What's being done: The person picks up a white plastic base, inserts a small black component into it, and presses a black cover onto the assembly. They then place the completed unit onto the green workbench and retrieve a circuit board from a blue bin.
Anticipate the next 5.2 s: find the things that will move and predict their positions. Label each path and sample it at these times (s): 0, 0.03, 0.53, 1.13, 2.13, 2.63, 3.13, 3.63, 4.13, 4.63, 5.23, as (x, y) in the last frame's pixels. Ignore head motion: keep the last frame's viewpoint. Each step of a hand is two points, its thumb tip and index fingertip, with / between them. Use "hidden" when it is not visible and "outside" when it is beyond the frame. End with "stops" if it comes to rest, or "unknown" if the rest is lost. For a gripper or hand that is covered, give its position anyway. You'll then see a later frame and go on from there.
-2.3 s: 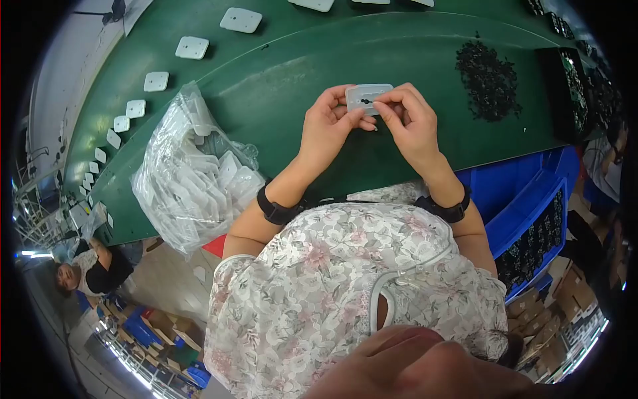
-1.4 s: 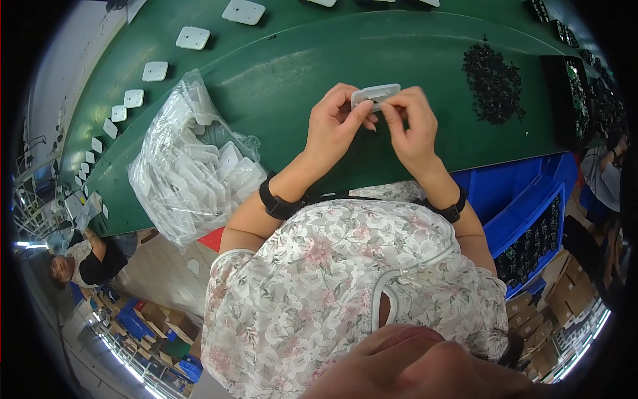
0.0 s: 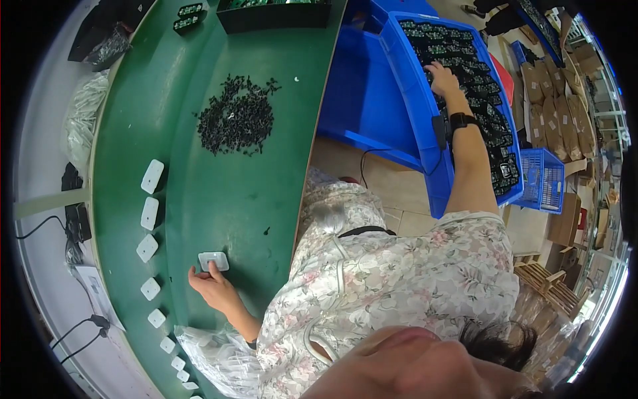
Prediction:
white plastic base: (213, 261) (213, 261) (208, 253) (221, 245) (223, 256) (178, 244) (158, 130) (140, 183) stops
white plastic base: hidden hidden hidden hidden hidden hidden hidden hidden (235, 282) (243, 281) (224, 264)
black cover: (430, 75) (429, 74) (325, 86) (241, 207) (224, 237) (181, 213) (171, 113) hidden hidden hidden hidden
small black component: (211, 260) (210, 261) (205, 251) (224, 238) hidden hidden hidden hidden hidden hidden hidden
left hand: (209, 261)/(193, 266) (213, 258)/(193, 264) (225, 255)/(196, 257) (233, 252)/(207, 243) (236, 262)/(215, 245) (219, 234)/(207, 229) (227, 334)/(222, 338) (210, 346)/(208, 347) (240, 283)/(228, 281) (246, 281)/(227, 284) (223, 267)/(211, 259)
right hand: (431, 78)/(427, 66) (431, 78)/(427, 65) (324, 96)/(322, 76) (247, 201)/(227, 191) (237, 228)/(216, 236) (188, 212)/(167, 195) (162, 109)/(161, 105) (182, 107)/(178, 102) (228, 121)/(228, 116) (227, 110)/(226, 106) (226, 121)/(228, 117)

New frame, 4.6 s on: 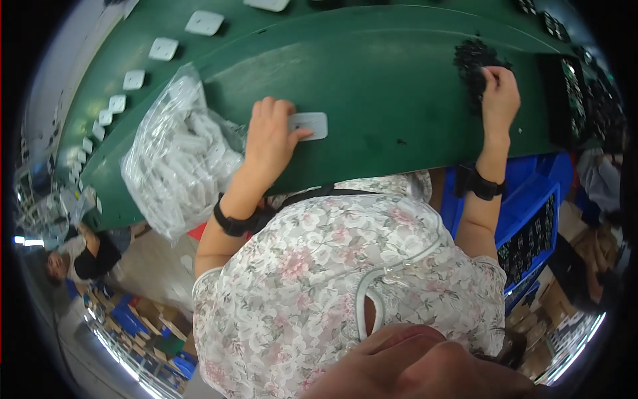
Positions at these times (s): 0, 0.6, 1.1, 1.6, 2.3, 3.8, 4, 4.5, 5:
white plastic base: (307, 126) (326, 99) (358, 91) (365, 89) (366, 81) (313, 91) (316, 93) (347, 77) (347, 96)
black cover: hidden hidden hidden hidden hidden hidden outside (410, 63) (355, 84)
small black component: hidden hidden (449, 64) (367, 86) (359, 88) (310, 84) (317, 83) (351, 73) hidden
left hand: (305, 129)/(293, 107) (323, 97)/(328, 79) (342, 88)/(350, 79) (358, 89)/(360, 85) (355, 94)/(355, 88) (299, 73)/(303, 65) (306, 77)/(303, 64) (337, 91)/(332, 61) (317, 97)/(329, 64)
right hand: (487, 69)/(489, 67) (477, 68)/(481, 70) (452, 60)/(454, 59) (376, 89)/(375, 84) (370, 91)/(376, 91) outside outside (419, 70)/(424, 48) (372, 95)/(362, 70)

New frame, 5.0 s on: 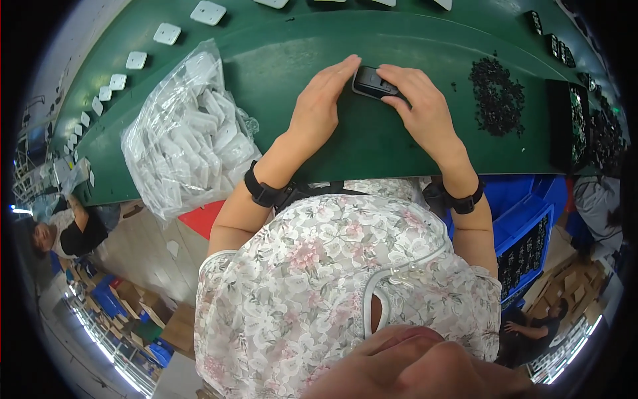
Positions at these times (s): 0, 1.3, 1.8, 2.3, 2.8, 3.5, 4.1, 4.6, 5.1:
white plastic base: (365, 94) hidden (381, 55) (470, 11) (460, 5) stops
white plastic base: hidden hidden hidden hidden hidden (347, 88) (366, 90) (392, 87) (385, 88)
black cover: (376, 83) (376, 84) (380, 43) (469, 16) hidden hidden hidden hidden hidden
left hand: (335, 90)/(354, 59) (340, 95)/(365, 74) (376, 76)/(368, 64) (227, 110)/(229, 97) (200, 118)/(204, 97) (339, 85)/(344, 70) (357, 89)/(363, 81) (389, 84)/(390, 76) (384, 86)/(385, 82)
right hand: (391, 96)/(385, 70) (391, 98)/(378, 74) (389, 70)/(393, 41) (484, 10)/(480, 3) (495, 16)/(494, 8) (455, 86)/(458, 83) (458, 97)/(468, 103) (395, 73)/(407, 74) (399, 93)/(402, 86)

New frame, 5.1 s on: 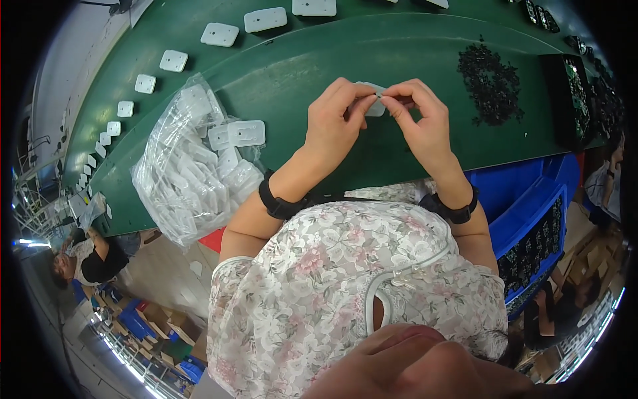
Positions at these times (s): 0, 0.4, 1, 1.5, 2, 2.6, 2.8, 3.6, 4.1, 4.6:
white plastic base: (371, 99) (378, 94) (381, 94) (379, 103) (371, 100) (339, 101) (339, 92) hidden hidden (382, 87)
black cover: hidden hidden hidden hidden hidden outside (444, 37) (368, 97) (367, 96) (375, 75)
small black component: (379, 96) (377, 95) (376, 100) (378, 109) (365, 99) (335, 100) (338, 88) hidden hidden hidden
left hand: (370, 97)/(371, 93) (367, 101)/(366, 78) (373, 107)/(372, 102) (369, 107)/(370, 106) (352, 94)/(359, 94) (350, 117)/(323, 80) (343, 111)/(333, 76) (329, 106)/(353, 83) (340, 120)/(355, 91) (361, 99)/(357, 77)
right hand: (386, 101)/(388, 94) (388, 102)/(391, 97) (384, 105)/(387, 103) (392, 105)/(402, 91) (384, 100)/(394, 89) outside (443, 38)/(450, 20) (378, 109)/(373, 86) (383, 113)/(371, 89) (380, 94)/(383, 60)

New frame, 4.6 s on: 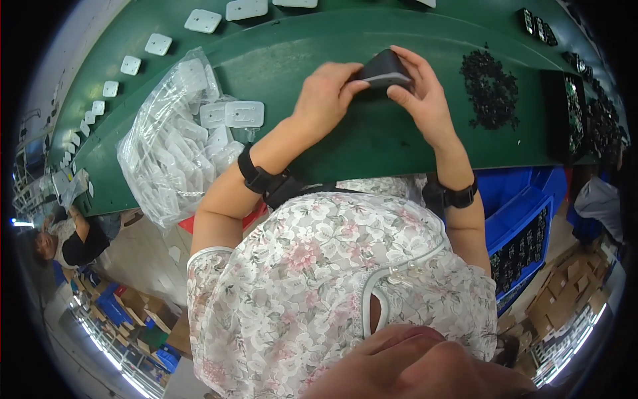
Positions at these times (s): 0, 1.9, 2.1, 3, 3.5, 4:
white plastic base: (385, 80) (472, 3) stops
white plastic base: (244, 114) (377, 97) (376, 92) (381, 90) (382, 96) (391, 93)
small black component: hidden hidden hidden (397, 82) (391, 88) (386, 94)
left hand: (364, 88)/(363, 66) (366, 92)/(376, 88) (366, 88)/(375, 84) (366, 92)/(374, 83) (372, 99)/(380, 95) (375, 99)/(380, 81)
right hand: (385, 85)/(391, 53) (453, 73)/(453, 63) (452, 73)/(453, 61) (403, 86)/(403, 82) (390, 102)/(388, 103) (397, 99)/(401, 98)

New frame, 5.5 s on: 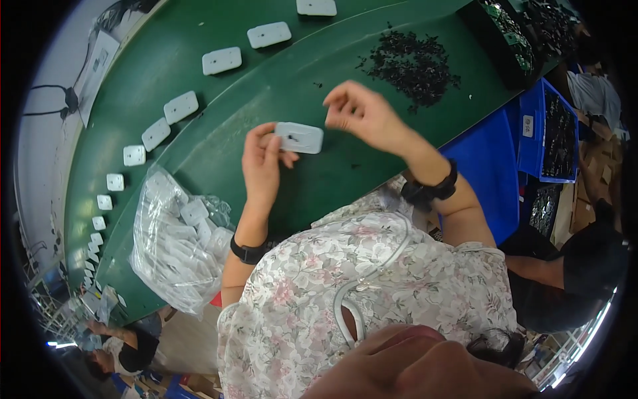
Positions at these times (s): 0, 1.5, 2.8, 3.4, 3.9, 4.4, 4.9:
white plastic base: (299, 138) (300, 135) (332, 57) outside outside stops
white plastic base: hidden hidden hidden hidden (192, 214) (178, 223) (306, 133)
black cover: hidden (316, 125) (328, 37) hidden hidden hidden hidden
left hand: (278, 135)/(284, 129) (281, 146)/(281, 115) (322, 120)/(308, 101) (196, 216)/(186, 206) (193, 219)/(182, 209) (177, 224)/(172, 207) (294, 133)/(298, 124)
right hand: (331, 115)/(334, 101) (332, 132)/(319, 112) (340, 49)/(332, 25) outside (389, 51)/(396, 33) (382, 56)/(386, 53) (364, 88)/(365, 86)

